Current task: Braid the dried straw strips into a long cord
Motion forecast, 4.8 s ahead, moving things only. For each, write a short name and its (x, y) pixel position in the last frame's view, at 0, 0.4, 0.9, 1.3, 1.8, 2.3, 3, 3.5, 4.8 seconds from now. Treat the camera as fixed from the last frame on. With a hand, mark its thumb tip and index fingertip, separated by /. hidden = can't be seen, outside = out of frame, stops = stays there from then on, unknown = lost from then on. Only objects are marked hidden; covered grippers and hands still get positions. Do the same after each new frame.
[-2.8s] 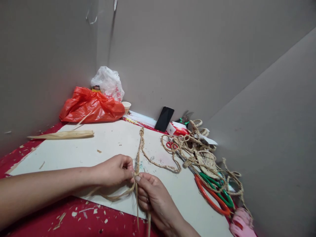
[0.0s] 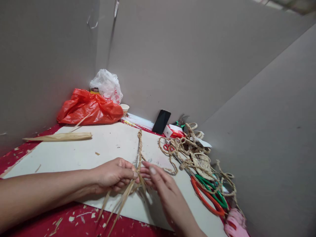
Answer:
braided straw cord: (139, 157) (138, 159) (138, 161) (137, 161) (137, 159) (136, 160) (136, 162) stops
left hand: (142, 176)/(137, 182) (140, 182)/(134, 190) (130, 188)/(128, 191) outside (137, 181)/(133, 191) (135, 184)/(131, 193) (136, 185)/(130, 193) (141, 184)/(136, 194) (120, 206)/(126, 201)
right hand: (150, 167)/(144, 165) (136, 176)/(141, 195) (134, 178)/(139, 195) (135, 181)/(134, 190) (136, 179)/(136, 190) (133, 185)/(132, 197) (130, 191)/(132, 208) (135, 205)/(144, 225) (132, 182)/(141, 203)

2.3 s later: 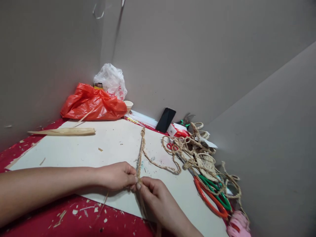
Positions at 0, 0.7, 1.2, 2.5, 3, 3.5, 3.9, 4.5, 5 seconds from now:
braided straw cord: (140, 158) (140, 159) (141, 160) (138, 160) (140, 160) (139, 159) (139, 158) (137, 163) (138, 167)
wide dried straw husk: (65, 132) (65, 132) (65, 132) (65, 132) (65, 132) (65, 132) (65, 132) (65, 132) (71, 122)
left hand: (138, 182)/(134, 190) (139, 183)/(133, 190) (145, 181)/(139, 191) (123, 202)/(129, 197) (136, 168)/(136, 174) (138, 182)/(137, 197) (137, 181)/(136, 189) (133, 183)/(134, 189) (133, 186)/(137, 189)
right hand: (136, 182)/(135, 195) (133, 188)/(134, 205) (138, 202)/(147, 223) (136, 180)/(144, 201) (139, 180)/(137, 191) (136, 184)/(135, 197) (139, 194)/(145, 210) (100, 138)/(99, 135) (94, 123)/(100, 123)

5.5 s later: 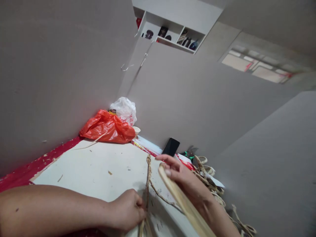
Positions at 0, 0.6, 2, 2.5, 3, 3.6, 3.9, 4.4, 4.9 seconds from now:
braided straw cord: (148, 184) (150, 182) (149, 181) (148, 181) (143, 194) (147, 181) (149, 185) stops
wide dried straw husk: (185, 205) outside outside outside (105, 160) (91, 155) stops
thin dried straw strip: hidden hidden hidden outside (119, 185) outside outside (158, 220) (153, 225)
left hand: (142, 216)/(142, 220) (147, 198)/(144, 205) (146, 196)/(141, 202) (145, 197)/(141, 202) (147, 205)/(143, 208) (148, 201)/(143, 209) (151, 204)/(144, 214) (152, 203)/(146, 215) (154, 208)/(148, 215)
right hand: (163, 171)/(158, 159) (138, 222)/(144, 219) unknown

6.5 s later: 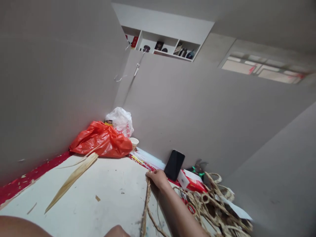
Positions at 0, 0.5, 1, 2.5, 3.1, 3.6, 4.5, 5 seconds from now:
braided straw cord: (146, 205) (157, 191) (156, 205) (162, 199) (174, 198) (169, 198) (178, 194) (181, 188)
right hand: (148, 172)/(153, 177) (168, 162)/(167, 169) (165, 185)/(159, 191) (184, 181)/(173, 194) (235, 205)/(244, 220) outside/(166, 232) (181, 191)/(184, 190) (187, 192)/(183, 191)

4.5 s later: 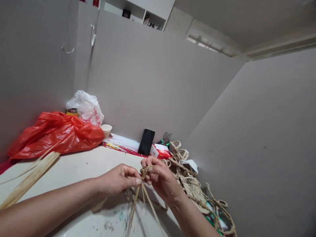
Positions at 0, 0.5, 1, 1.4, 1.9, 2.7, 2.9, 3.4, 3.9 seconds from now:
braided straw cord: (145, 172) (147, 167) (143, 168) (140, 168) (139, 166) (138, 168) (139, 168) (138, 169) (141, 165)
left hand: (145, 181)/(142, 187) (143, 177)/(148, 181) (130, 178)/(137, 176) (129, 178)/(137, 175) (129, 179)/(136, 174) (133, 173)/(138, 179) (134, 174)/(138, 180) (138, 170)/(138, 178) (137, 168)/(137, 175)
right hand: (148, 169)/(150, 167) (152, 169)/(149, 169) (148, 169)/(146, 173) (144, 169)/(142, 168) (140, 168)/(140, 167) (140, 166)/(140, 169) (140, 167)/(140, 171) (141, 170)/(141, 170) (141, 171)/(140, 169)

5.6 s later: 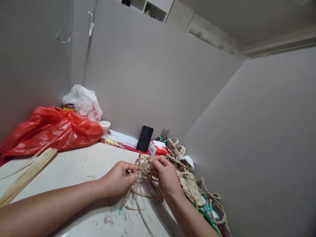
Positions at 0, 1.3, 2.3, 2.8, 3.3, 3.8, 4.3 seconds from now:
braided straw cord: (144, 168) (126, 166) (135, 170) (134, 159) (138, 165) (128, 156) (127, 156)
thin dried straw strip: hidden hidden outside (137, 191) (178, 180) (135, 183) (132, 184)
left hand: (138, 176)/(138, 183) (125, 158)/(125, 159) (125, 160)/(124, 162) (126, 157)/(125, 161) (127, 159)/(122, 161) stops
right hand: (150, 160)/(152, 162) (127, 151)/(125, 150) outside (135, 186)/(133, 183) (167, 166)/(170, 175) (129, 154)/(132, 156) (129, 154)/(130, 157)

